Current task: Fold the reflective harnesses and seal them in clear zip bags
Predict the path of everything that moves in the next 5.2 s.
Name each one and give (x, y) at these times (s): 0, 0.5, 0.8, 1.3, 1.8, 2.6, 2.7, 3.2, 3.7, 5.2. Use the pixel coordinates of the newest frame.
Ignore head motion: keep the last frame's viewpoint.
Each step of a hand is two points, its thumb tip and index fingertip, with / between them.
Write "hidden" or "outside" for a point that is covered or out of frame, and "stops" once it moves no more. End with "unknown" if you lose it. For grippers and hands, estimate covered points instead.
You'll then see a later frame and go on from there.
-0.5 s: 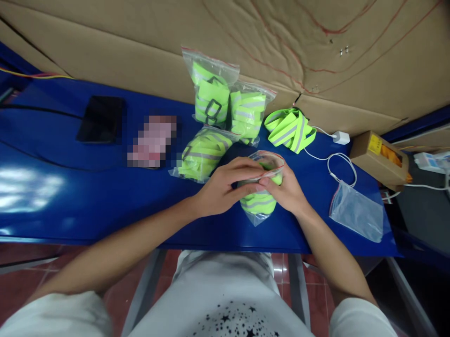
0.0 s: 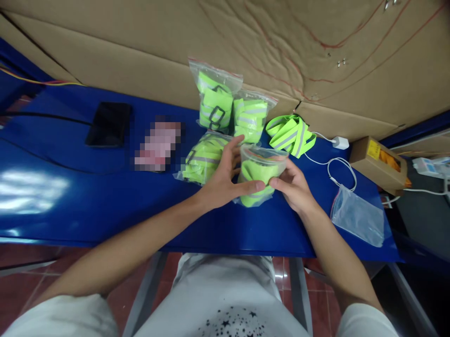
folded neon reflective harness: (257, 182) (260, 181) (258, 181) (261, 190) (255, 198) (256, 201) (258, 199) (254, 176) (256, 199) (252, 210)
clear zip bag: (259, 175) (262, 176) (261, 176) (262, 185) (255, 192) (256, 195) (258, 192) (253, 173) (256, 194) (252, 206)
left hand: (262, 188)/(250, 138) (269, 198)/(267, 161) (269, 191)/(270, 163) (258, 165)/(259, 165) (261, 185)/(265, 162) (267, 199)/(272, 162) (268, 204)/(271, 167) (262, 177)/(258, 162) (262, 170)/(264, 168) (261, 172)/(270, 171)
right hand: (267, 182)/(267, 162) (260, 187)/(254, 165) (261, 181)/(255, 160) (278, 174)/(278, 162) (275, 175)/(281, 179) (281, 173)/(280, 175) (282, 169)/(280, 170) (260, 187)/(263, 176) (283, 175)/(276, 164) (276, 185)/(276, 186)

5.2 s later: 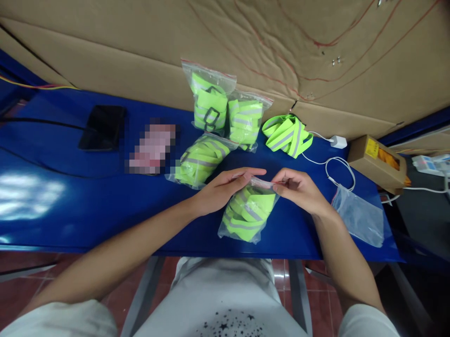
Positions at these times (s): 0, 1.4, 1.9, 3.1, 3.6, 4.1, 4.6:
folded neon reflective harness: (248, 213) (250, 218) (249, 215) (254, 203) (253, 194) (251, 197) (244, 217)
clear zip bag: (248, 210) (250, 214) (249, 214) (254, 200) (254, 192) (250, 194) (245, 215)
left hand: (255, 175)/(265, 173) (255, 182)/(260, 183) (255, 180)/(252, 183) (257, 188)/(251, 191) (254, 184)/(252, 188) (252, 179)/(252, 188) (256, 187)/(252, 191)
right hand: (272, 187)/(272, 188) (268, 195)/(267, 191) (263, 190)/(264, 189) (255, 187)/(260, 194) (259, 185)/(262, 195) (252, 187)/(253, 191) (253, 190)/(252, 192)

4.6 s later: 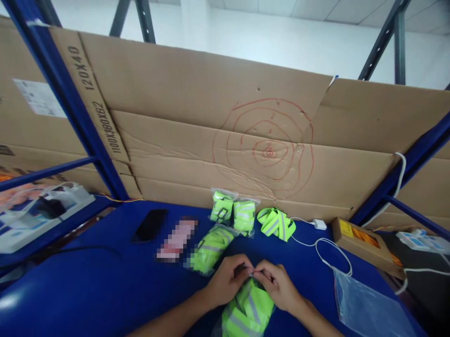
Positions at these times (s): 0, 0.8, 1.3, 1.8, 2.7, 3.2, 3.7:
folded neon reflective harness: (248, 311) (238, 303) (242, 299) (312, 228) stops
clear zip bag: (248, 308) (237, 297) (242, 294) (310, 226) stops
neon reflective harness with black buckle: (276, 224) (276, 224) (276, 224) (276, 224) (280, 243) (264, 252) (259, 253)
left hand: (255, 270)/(253, 276) (232, 259)/(239, 264) (227, 256)/(234, 252) (246, 300)/(253, 301) (279, 272)/(285, 274) (233, 266)/(249, 268) (234, 242)/(243, 245)
right hand: (254, 275)/(255, 281) (267, 267)/(268, 272) (260, 286)/(254, 271) (320, 217)/(328, 210) (281, 215)/(279, 216) (271, 232)/(267, 222) (233, 284)/(240, 280)

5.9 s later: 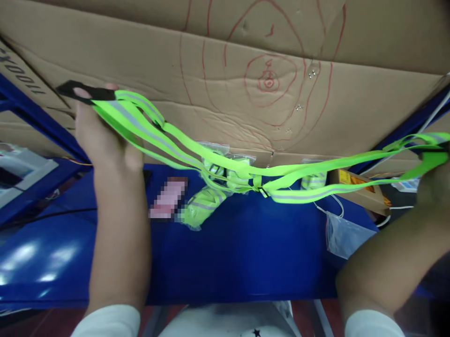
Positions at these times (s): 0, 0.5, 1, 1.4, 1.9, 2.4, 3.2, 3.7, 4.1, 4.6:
neon reflective harness with black buckle: (253, 181) (251, 195) (249, 210) (246, 210) (244, 211) (238, 208) (261, 190) (265, 189) (258, 191) (255, 192)

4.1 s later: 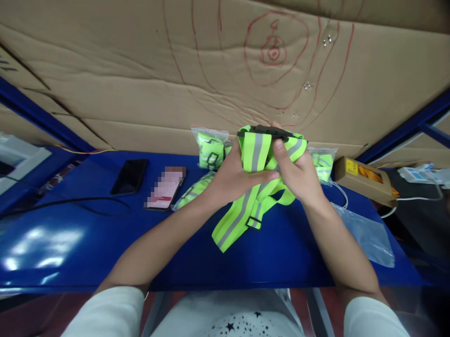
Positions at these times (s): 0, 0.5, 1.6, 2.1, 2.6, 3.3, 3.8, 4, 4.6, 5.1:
neon reflective harness with black buckle: (260, 181) (256, 182) (261, 188) (270, 187) (279, 187) (265, 194) (268, 187) (268, 187) (269, 197) (269, 183)
left hand: (286, 173)/(273, 136) (273, 165)/(275, 154) (281, 188)/(283, 182) (288, 204)/(298, 206) (304, 221)/(317, 220) (285, 207)/(301, 211) (286, 198)/(282, 214) (283, 197)/(291, 207) (284, 206)/(295, 208) (283, 206)/(293, 196)
right hand: (275, 141)/(260, 138) (278, 149)/(291, 124) (260, 177)/(258, 144) (269, 165)/(269, 165) (276, 163)/(270, 142) (259, 178)/(254, 159) (266, 191)/(255, 158) (269, 172)/(258, 153) (268, 172)/(254, 169) (269, 161)/(269, 158)

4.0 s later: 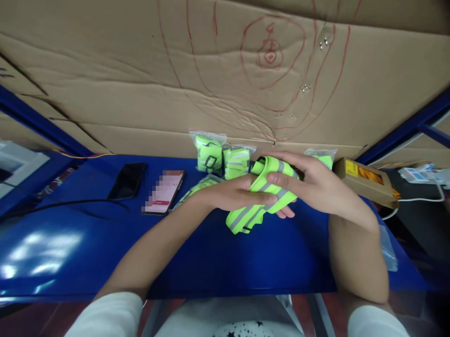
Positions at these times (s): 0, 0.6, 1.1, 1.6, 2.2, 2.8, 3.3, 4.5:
neon reflective harness with black buckle: (266, 192) (266, 202) (267, 188) (268, 183) (260, 187) (275, 180) (270, 175) (257, 158)
left hand: (281, 202)/(290, 212) (282, 211)/(294, 213) (281, 211)/(292, 201) (274, 212)/(278, 208) (274, 204)/(275, 194) (274, 212)/(274, 207) (269, 195)/(268, 191) (266, 162)/(252, 140)
right hand: (266, 177)/(255, 157) (265, 177)/(252, 173) (265, 166)/(266, 163) (272, 151)/(270, 148) (250, 181)/(249, 158) (272, 160)/(275, 173) (272, 143)/(273, 158) (265, 142)/(256, 148)

